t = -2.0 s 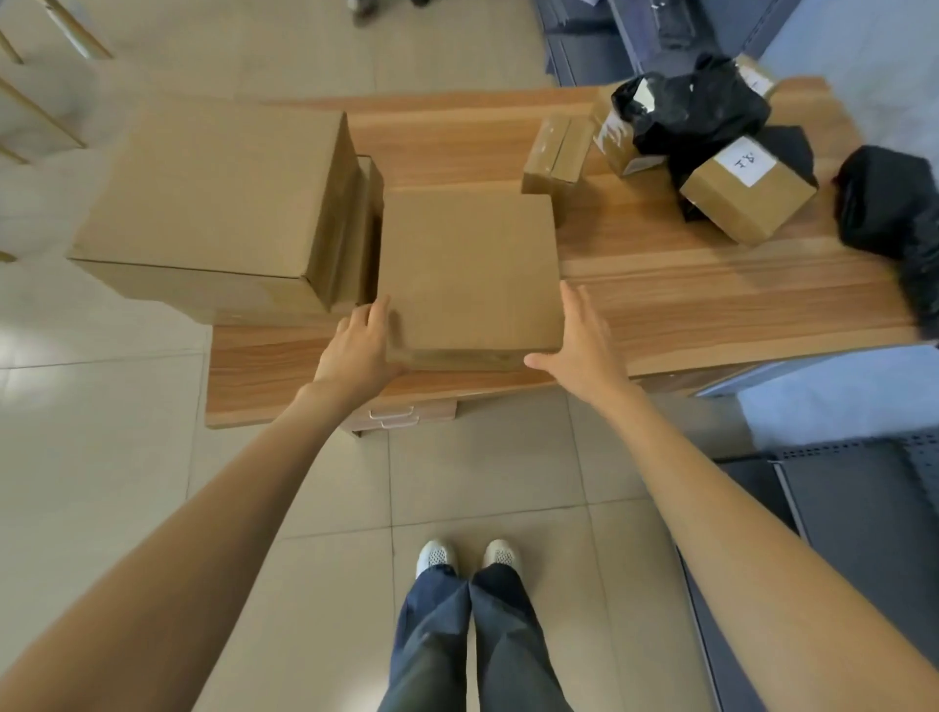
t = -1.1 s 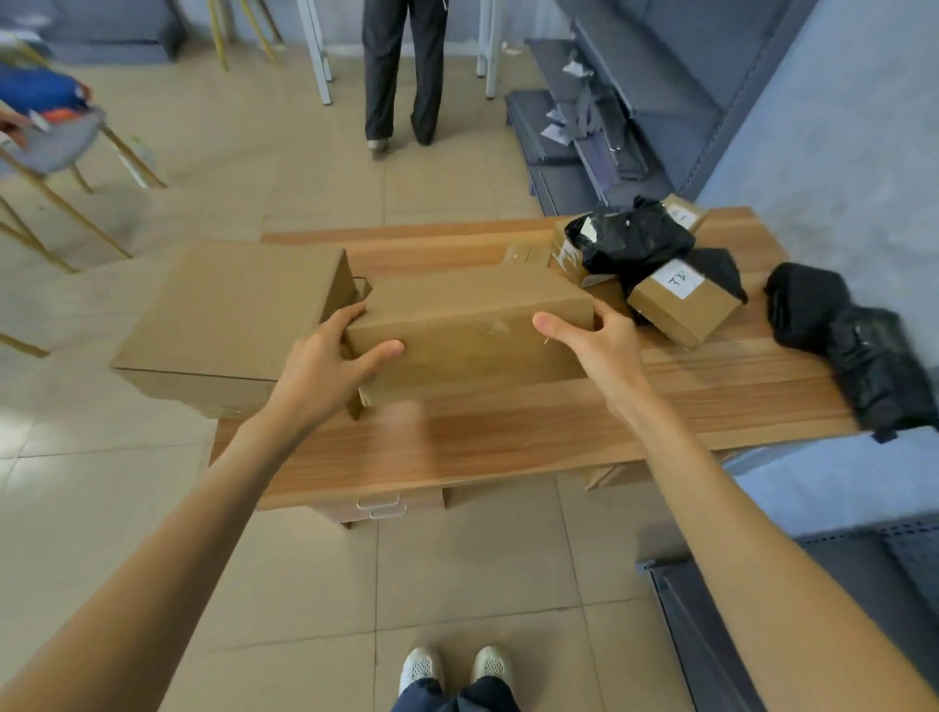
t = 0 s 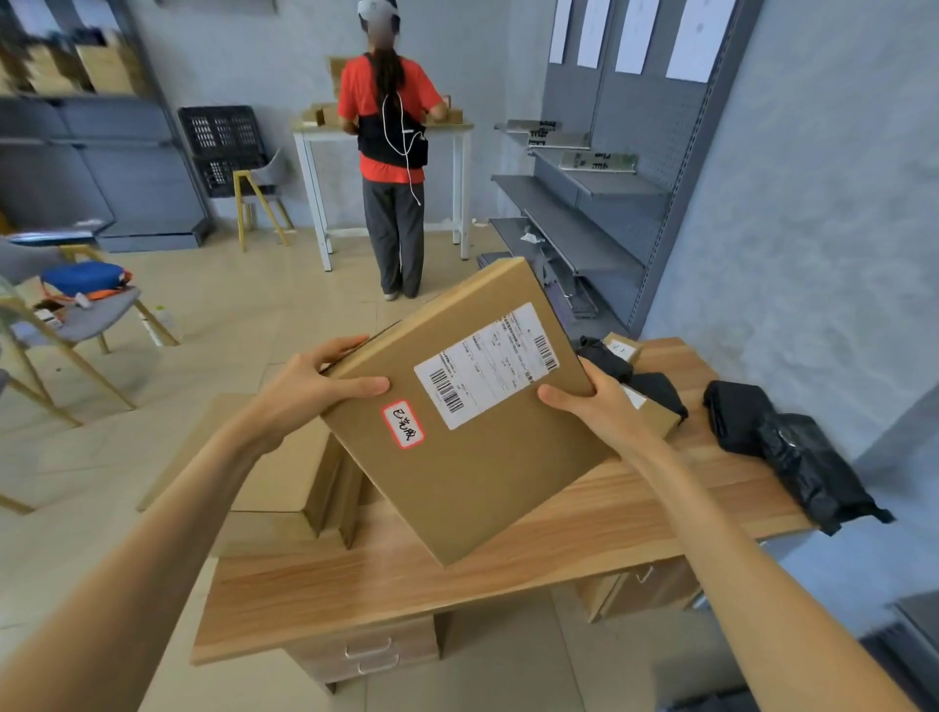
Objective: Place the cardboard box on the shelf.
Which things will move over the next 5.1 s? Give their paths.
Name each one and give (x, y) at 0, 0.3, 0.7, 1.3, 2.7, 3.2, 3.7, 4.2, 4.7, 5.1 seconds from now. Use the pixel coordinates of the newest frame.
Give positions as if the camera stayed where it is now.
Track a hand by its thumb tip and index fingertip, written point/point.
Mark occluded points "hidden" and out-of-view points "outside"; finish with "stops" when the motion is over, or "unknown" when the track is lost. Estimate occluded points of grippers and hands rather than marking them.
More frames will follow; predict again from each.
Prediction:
cardboard box with red-bordered sticker: (467, 407) (490, 394) (522, 330) (710, 238) outside outside outside outside outside outside
left hand: (386, 384)/(381, 337) (403, 389)/(399, 341) (434, 342)/(421, 332) (588, 263)/(581, 271) outside outside outside outside outside outside
right hand: (533, 391)/(542, 360) (543, 349)/(546, 324) (594, 318)/(665, 248) (810, 304)/(852, 275) unknown

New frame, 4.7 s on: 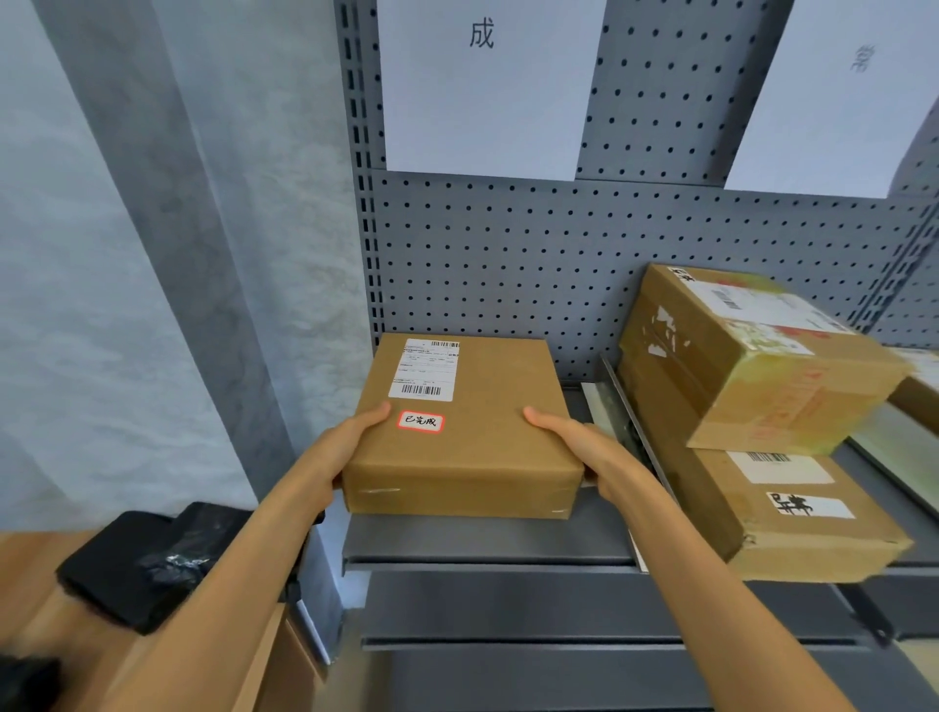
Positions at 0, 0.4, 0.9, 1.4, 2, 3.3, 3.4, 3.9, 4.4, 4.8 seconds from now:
left hand: (393, 403)/(384, 425) (360, 380)/(326, 362) (170, 581)/(128, 506) outside unknown
right hand: (522, 410)/(542, 433) (515, 388)/(549, 364) (414, 479)/(399, 405) outside unknown

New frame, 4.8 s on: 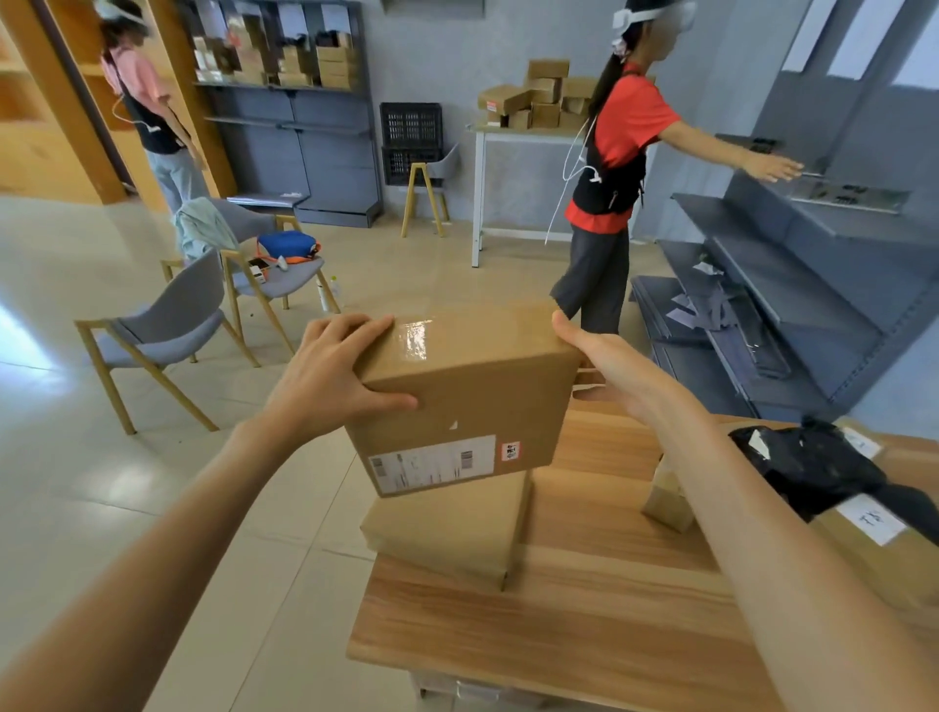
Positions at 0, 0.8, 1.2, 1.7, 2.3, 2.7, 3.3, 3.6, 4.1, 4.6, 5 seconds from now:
cardboard box with large shipping label: (462, 396) (483, 383) (507, 326) (548, 311) (693, 292) outside hidden hidden hidden hidden hidden
left hand: (414, 396)/(388, 308) (420, 338)/(365, 221) (410, 338)/(354, 302) (495, 321)/(486, 309) (586, 292)/(588, 292) (809, 425)/(802, 403) unknown
right hand: (542, 319)/(551, 341) (497, 358)/(532, 293) (586, 302)/(591, 312) (677, 288)/(670, 293) (867, 355)/(870, 347) outside unknown

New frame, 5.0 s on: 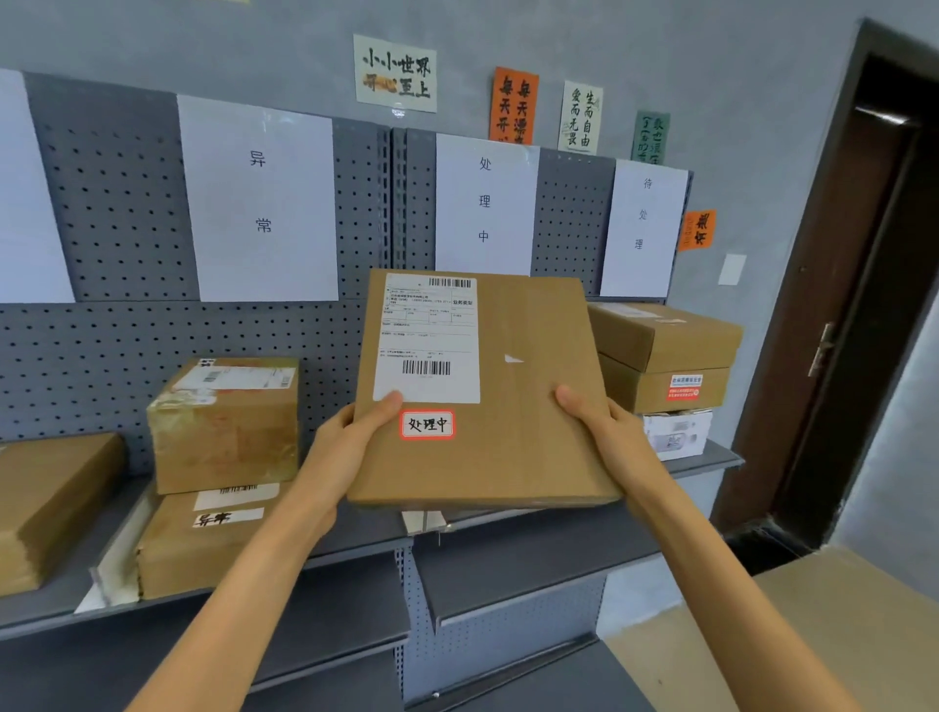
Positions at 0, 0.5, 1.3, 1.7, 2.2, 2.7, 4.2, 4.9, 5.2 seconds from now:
cardboard box with large shipping label: (481, 388) (483, 365) (513, 365) (508, 379) (505, 385) (509, 384) (488, 431) hidden hidden
left hand: (399, 393)/(396, 399) (420, 369)/(404, 378) (449, 364)/(447, 381) (444, 379)/(443, 391) (442, 380)/(441, 394) (447, 382)/(439, 397) outside unknown
right hand: (561, 390)/(561, 391) (537, 361)/(536, 374) (532, 354)/(530, 375) (524, 366)/(528, 385) (522, 374)/(527, 392) (522, 376)/(529, 389) (116, 646)/(88, 555) unknown

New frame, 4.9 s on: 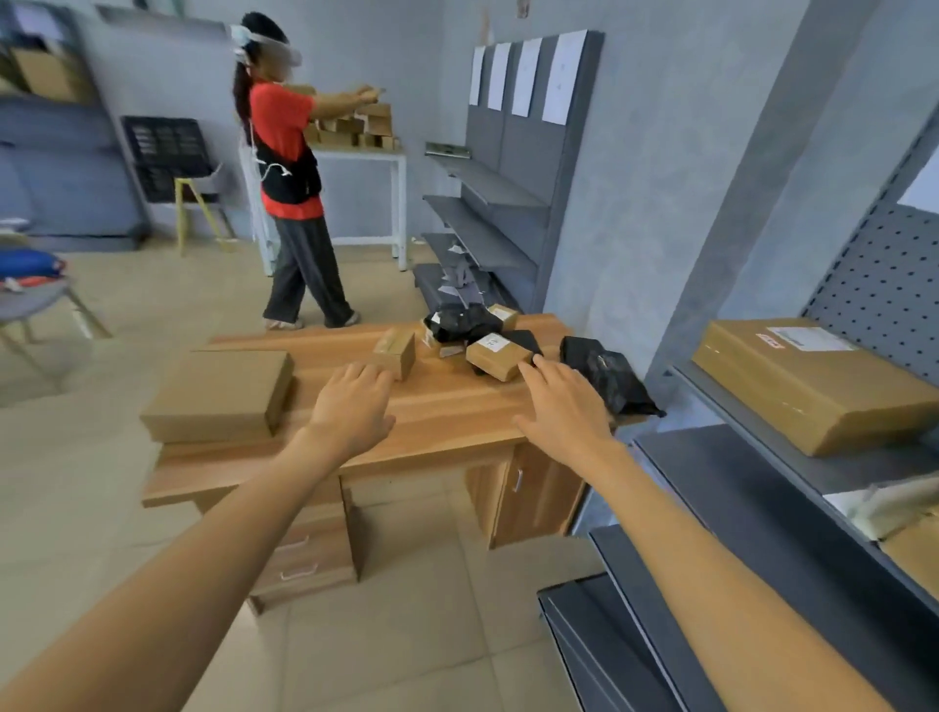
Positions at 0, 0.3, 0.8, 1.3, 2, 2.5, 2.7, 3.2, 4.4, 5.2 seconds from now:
cardboard box with red and white stickers: (220, 395) (220, 395) (220, 395) (220, 395) (220, 395) (224, 390) (223, 390) (214, 345) (189, 279) (253, 249)
left hand: (398, 411)/(391, 370) (341, 397)/(329, 359) (218, 418)/(199, 386) (156, 397)/(140, 371) (147, 420)/(127, 397) (175, 438)/(152, 416) (177, 431)/(158, 412) (164, 361)/(152, 355) (114, 273)/(96, 275) (181, 256)/(200, 273)
right hand: (514, 412)/(522, 360) (447, 387)/(450, 337) (340, 384)/(333, 336) (267, 366)/(264, 327) (241, 401)/(258, 367) (243, 431)/(287, 394) (243, 429)/(283, 395) (247, 343)/(269, 330) (255, 280)/(298, 283) (294, 256)/(301, 257)

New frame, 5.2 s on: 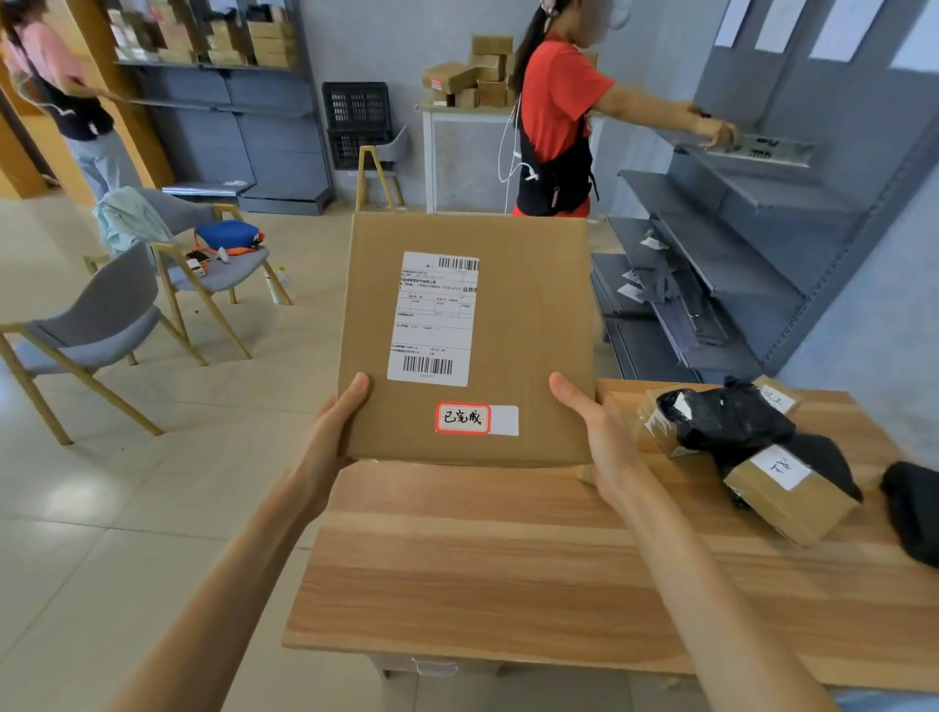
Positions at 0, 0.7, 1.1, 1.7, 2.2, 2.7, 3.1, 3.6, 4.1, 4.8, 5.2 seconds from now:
cardboard box with red and white stickers: (469, 339) (653, 372) outside hidden hidden hidden hidden hidden hidden hidden hidden
left hand: (368, 376)/(389, 382) (523, 382)/(532, 393) (818, 482)/(780, 472) outside unknown
right hand: (546, 380)/(550, 370) (755, 471)/(789, 445) outside unknown

